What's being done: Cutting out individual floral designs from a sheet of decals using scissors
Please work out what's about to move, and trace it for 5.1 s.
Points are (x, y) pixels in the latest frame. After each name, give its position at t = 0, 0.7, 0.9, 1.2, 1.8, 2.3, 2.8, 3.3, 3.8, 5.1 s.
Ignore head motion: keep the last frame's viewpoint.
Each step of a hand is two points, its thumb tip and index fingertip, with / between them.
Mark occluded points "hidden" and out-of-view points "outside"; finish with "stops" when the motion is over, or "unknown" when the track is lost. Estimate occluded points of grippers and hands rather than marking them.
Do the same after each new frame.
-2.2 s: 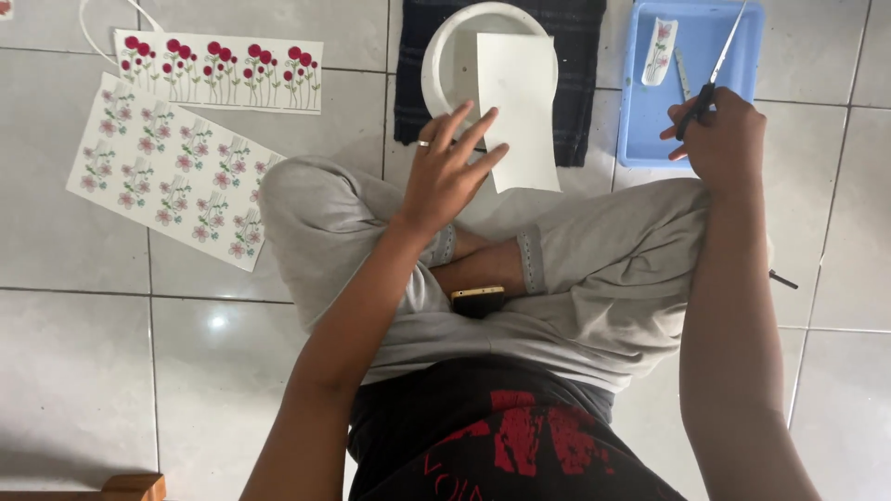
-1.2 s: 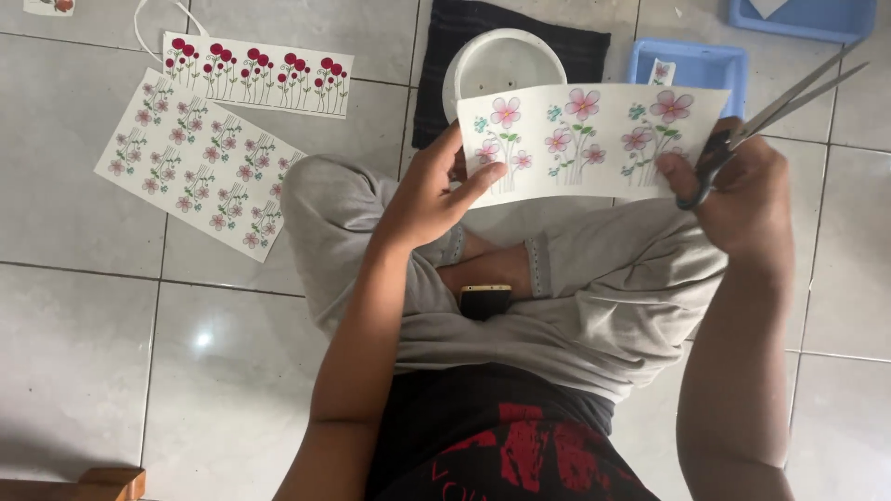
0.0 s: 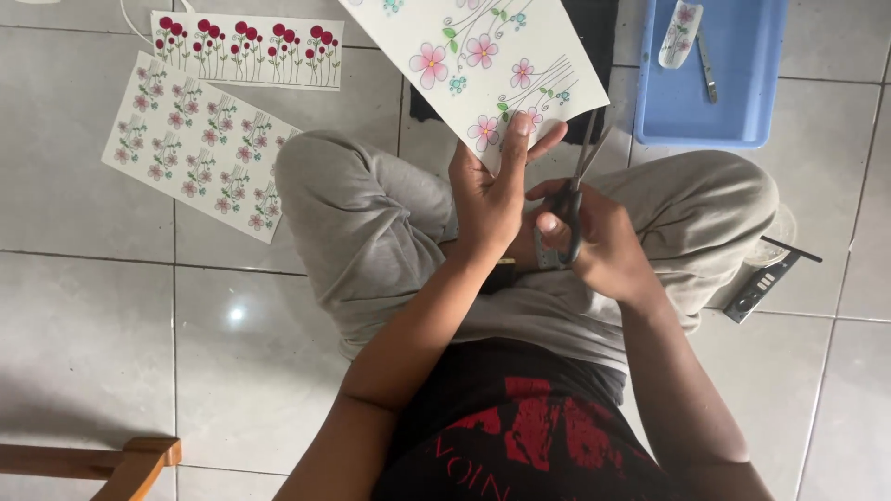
black-handled scissors: (575, 188) (596, 170) (589, 173) (581, 175) (589, 182) (596, 177) (596, 195) (604, 202) (608, 206) (602, 184)
pink flower decal sheet: (480, 56) (526, 89) (522, 89) (516, 91) (533, 101) (552, 102) (566, 105) (592, 110) (621, 120) (632, 116)
left hand: (522, 124)/(510, 89) (555, 155)/(560, 161) (548, 152)/(553, 156) (539, 143)/(545, 152) (525, 168)/(530, 150) (527, 165)/(505, 97) (516, 170)/(490, 78) (512, 178)/(495, 79) (510, 190)/(522, 91) (547, 175)/(536, 96)
right hand: (540, 212)/(536, 202) (549, 196)/(554, 199) (544, 200)/(550, 201) (539, 203)/(548, 201) (554, 229)/(559, 200) (565, 227)/(584, 221) (576, 254)/(570, 205) (594, 266)/(578, 209) (601, 270)/(586, 221) (582, 237)/(584, 219)

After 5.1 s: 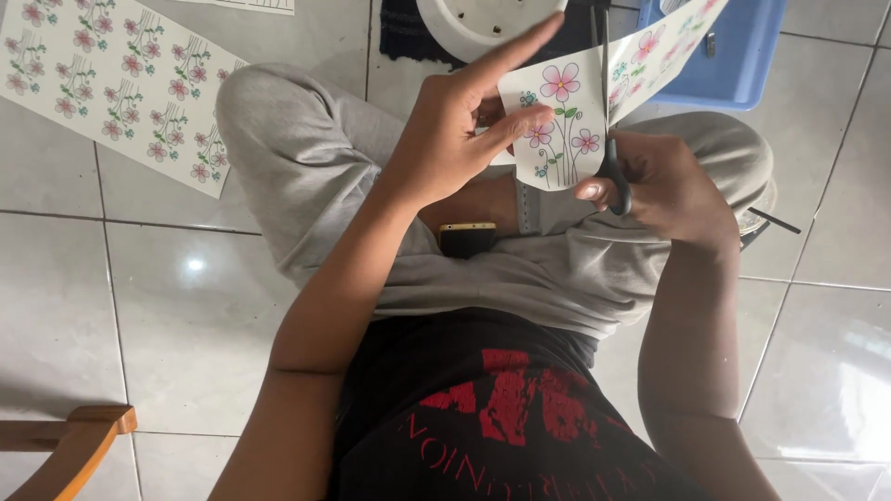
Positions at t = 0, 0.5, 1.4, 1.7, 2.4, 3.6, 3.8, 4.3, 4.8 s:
pink flower decal sheet: (654, 58) (650, 68) (619, 72) (687, 135) (661, 121) hidden hidden hidden (512, 160)
pink flower decal cutout: (557, 122) (544, 135) (539, 113) (529, 103) (517, 106) (520, 102) (518, 105) (502, 80) (511, 78)
left hand: (551, 126)/(551, 24) (538, 126)/(507, 7) (534, 96)/(498, 19) (522, 83)/(487, 32) (528, 79)/(523, 36) (523, 117)/(501, 50) (526, 123)/(522, 79) (500, 80)/(468, 13) (508, 58)/(483, 45)
right hand: (582, 200)/(583, 179) (576, 208)/(598, 199) (578, 203)/(576, 150) (573, 205)/(570, 149) (575, 208)/(567, 148) (569, 205)/(560, 151) (574, 205)/(595, 194) (572, 216)/(561, 156) (567, 211)/(560, 157)

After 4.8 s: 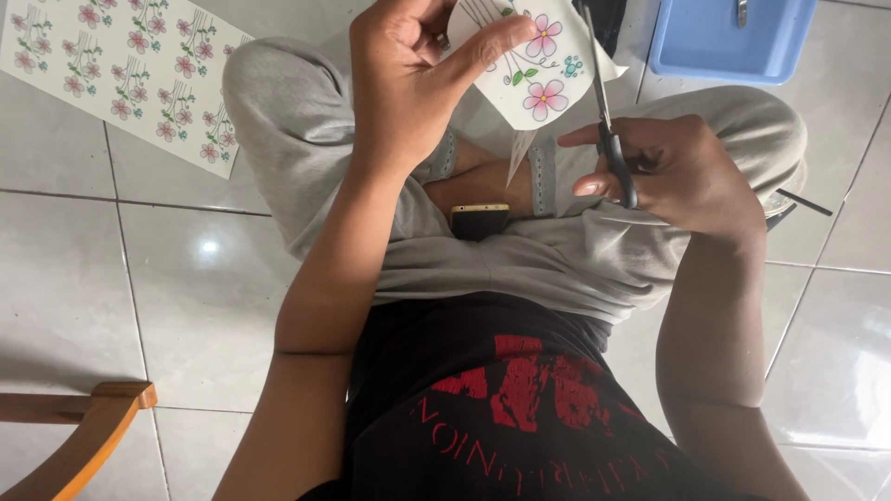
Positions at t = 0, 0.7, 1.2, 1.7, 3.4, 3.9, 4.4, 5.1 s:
black-handled scissors: (607, 125) (619, 120) (637, 117) (594, 126) hidden hidden hidden (706, 73)
pink flower decal sheet: (522, 146) (525, 153) (502, 131) (484, 136) (554, 112) (564, 69) outside (579, 126)
pink flower decal cutout: (523, 58) (553, 67) (577, 75) (536, 91) hidden hidden outside outside
left hand: (521, 37)/(494, 22) (567, 63)/(555, 9) (595, 69)/(579, 22) (549, 91)/(544, 2) (495, 103)/(504, 93) (501, 95)/(504, 81) (488, 43)/(502, 11) (542, 118)/outside
right hand: (578, 201)/(571, 144) (592, 191)/(613, 178) (602, 185)/(628, 175) (572, 184)/(601, 185) unknown

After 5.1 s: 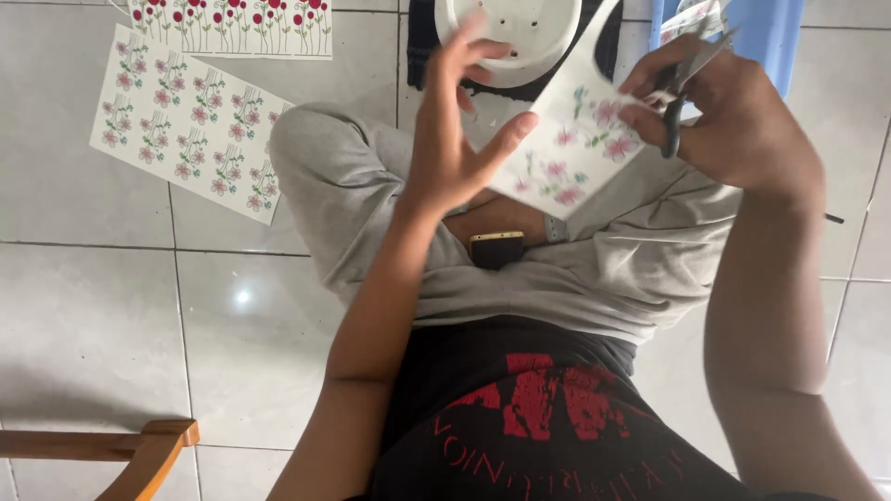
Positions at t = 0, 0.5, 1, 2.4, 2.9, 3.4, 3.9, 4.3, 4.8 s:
black-handled scissors: (682, 81) (799, 80) (736, 80) (552, 214) (570, 170) (584, 166) (586, 165) (585, 168) (596, 166)
pink flower decal sheet: (574, 139) (570, 84) (603, 79) (486, 67) (501, 87) (500, 98) (496, 103) (505, 96) (516, 100)
left hand: (534, 135)/(473, 39) (532, 107)/(521, 67) (439, 122)/(478, 62) (528, 113)/(528, 87) (564, 161)/(563, 114) (565, 141)/(582, 119) (587, 154)/(575, 116) (564, 161)/(572, 129) (558, 173)/(571, 148)
right hand: (628, 124)/(637, 80) (741, 74)/(741, 43) (667, 108)/(690, 102) (529, 258)/(520, 251) (540, 215)/(541, 217) (552, 206)/(553, 208) (547, 201)/(560, 219) (547, 216)/(568, 218) (559, 218)/(561, 191)

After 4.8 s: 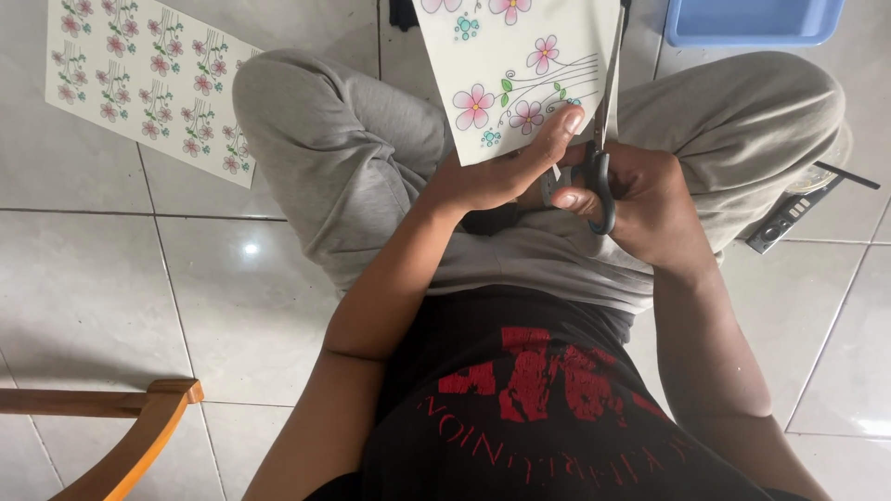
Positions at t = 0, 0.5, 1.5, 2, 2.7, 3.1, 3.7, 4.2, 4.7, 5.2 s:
black-handled scissors: (601, 142) (617, 144) (614, 154) (611, 151) (605, 117) (599, 115) (580, 140) (585, 153) (594, 157) (612, 120)
pink flower decal sheet: (515, 63) (562, 61) (596, 61) (598, 74) (604, 60) (607, 68) (587, 70) (609, 81) (609, 87) (656, 78)
left hand: (559, 148)/(575, 120) (539, 118)/(551, 78) (536, 108)/(539, 76) (544, 124)/(553, 105) (560, 78)/(536, 83) (552, 80)/(545, 41) (548, 90)/(539, 68) (557, 111)/(558, 72) (563, 114)/(558, 77) (573, 122)/(564, 86)
right hand: (556, 201)/(561, 169) (571, 210)/(576, 172) (584, 218)/(585, 175) (584, 221)/(590, 182) (567, 179)/(577, 165) (571, 168)/(582, 151) (554, 188)/(551, 184) (590, 197)/(544, 200) (575, 210)/(559, 203) (574, 175)/(589, 167)

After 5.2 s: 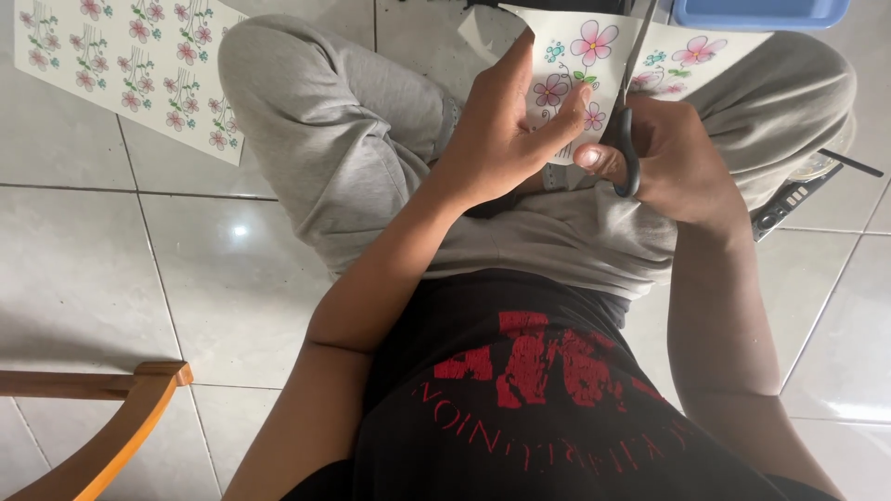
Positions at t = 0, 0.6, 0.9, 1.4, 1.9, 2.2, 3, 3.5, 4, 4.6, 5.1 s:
black-handled scissors: (622, 104) (614, 104) (615, 110) (628, 115) (632, 115) (633, 115) (633, 123) (627, 124) (627, 123) (625, 114) (624, 112)
pink flower decal sheet: (675, 58) (661, 81) (656, 86) (641, 80) hidden hidden (639, 42) (644, 55) (650, 44) stops
pink flower decal cutout: (574, 81) (560, 85) (552, 84) (552, 74) (544, 74) (553, 85) (535, 67) (542, 67) (549, 77) (559, 76) (563, 82)
left hand: (586, 104)/(577, 65) (563, 115)/(576, 51) (550, 116)/(564, 33) (552, 103)/(555, 7) (542, 107)/(554, 11) (548, 120)/(579, 14) (529, 57)/(511, 32) (544, 45)/(524, 21) (548, 70)/(529, 29) (558, 70)/(534, 41) (566, 76)/(544, 27)
right hand: (582, 161)/(596, 154) (579, 173)/(603, 165) (579, 175)/(587, 126) (590, 180)/(589, 121) (597, 179)/(596, 125) (601, 180)/(606, 134) (608, 185)/(606, 136) (603, 190)/(601, 142) (604, 187)/(604, 142) (601, 175)/(619, 160) (597, 171)/(622, 164)

